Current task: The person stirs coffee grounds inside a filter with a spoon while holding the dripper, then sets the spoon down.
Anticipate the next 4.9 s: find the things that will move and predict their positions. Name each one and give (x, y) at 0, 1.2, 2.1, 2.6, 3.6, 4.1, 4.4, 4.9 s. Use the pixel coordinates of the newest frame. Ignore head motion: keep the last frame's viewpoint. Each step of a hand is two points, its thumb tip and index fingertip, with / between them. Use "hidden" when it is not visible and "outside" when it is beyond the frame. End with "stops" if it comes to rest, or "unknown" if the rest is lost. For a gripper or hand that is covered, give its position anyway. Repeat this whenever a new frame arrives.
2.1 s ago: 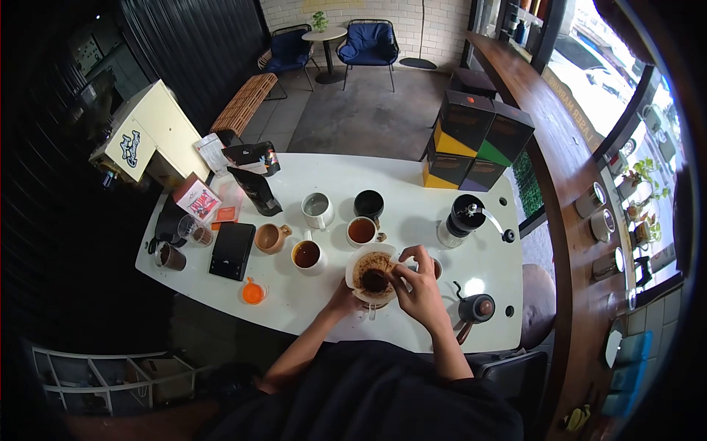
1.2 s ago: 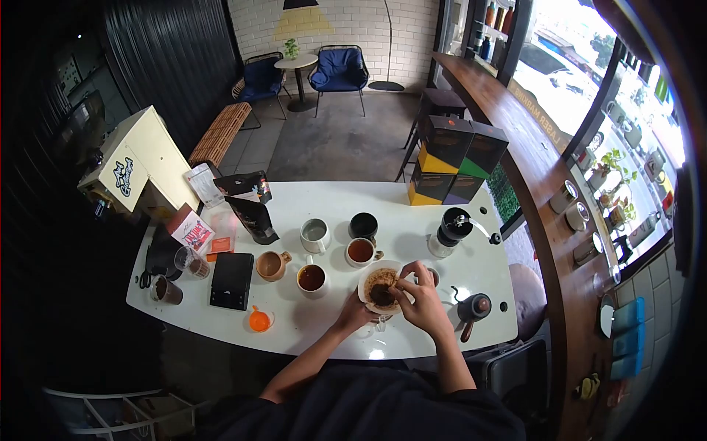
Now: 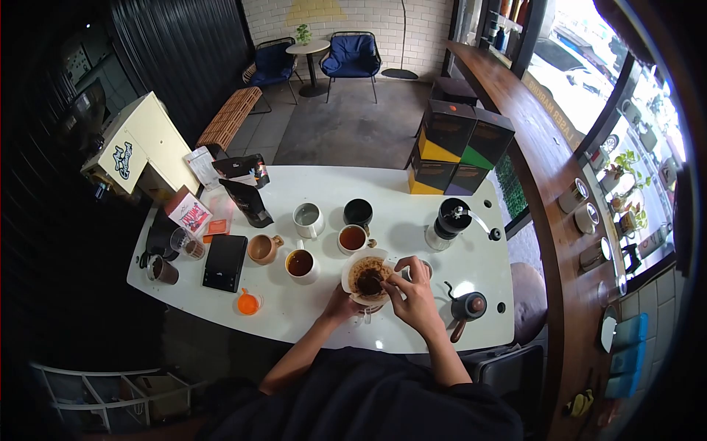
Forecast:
right hand: (383, 289)/(387, 283) (380, 278)/(382, 273) (381, 283)/(385, 280) (381, 283)/(383, 277) (379, 280)/(382, 273) (377, 279)/(379, 274) (376, 275)/(378, 270) (380, 276)/(384, 272)

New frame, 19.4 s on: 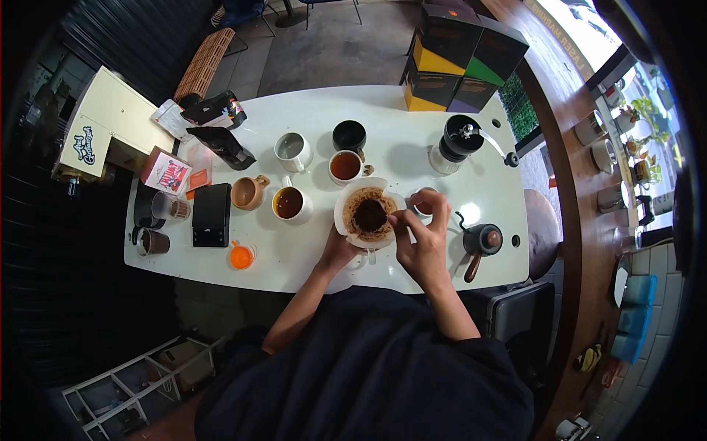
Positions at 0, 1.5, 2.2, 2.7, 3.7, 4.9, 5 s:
left hand: (380, 241)/(370, 206) (379, 242)/(373, 208) (246, 272)/(220, 207) (260, 436)/(236, 440) (377, 247)/(359, 204) (383, 241)/(370, 208) (384, 240)/(371, 209)

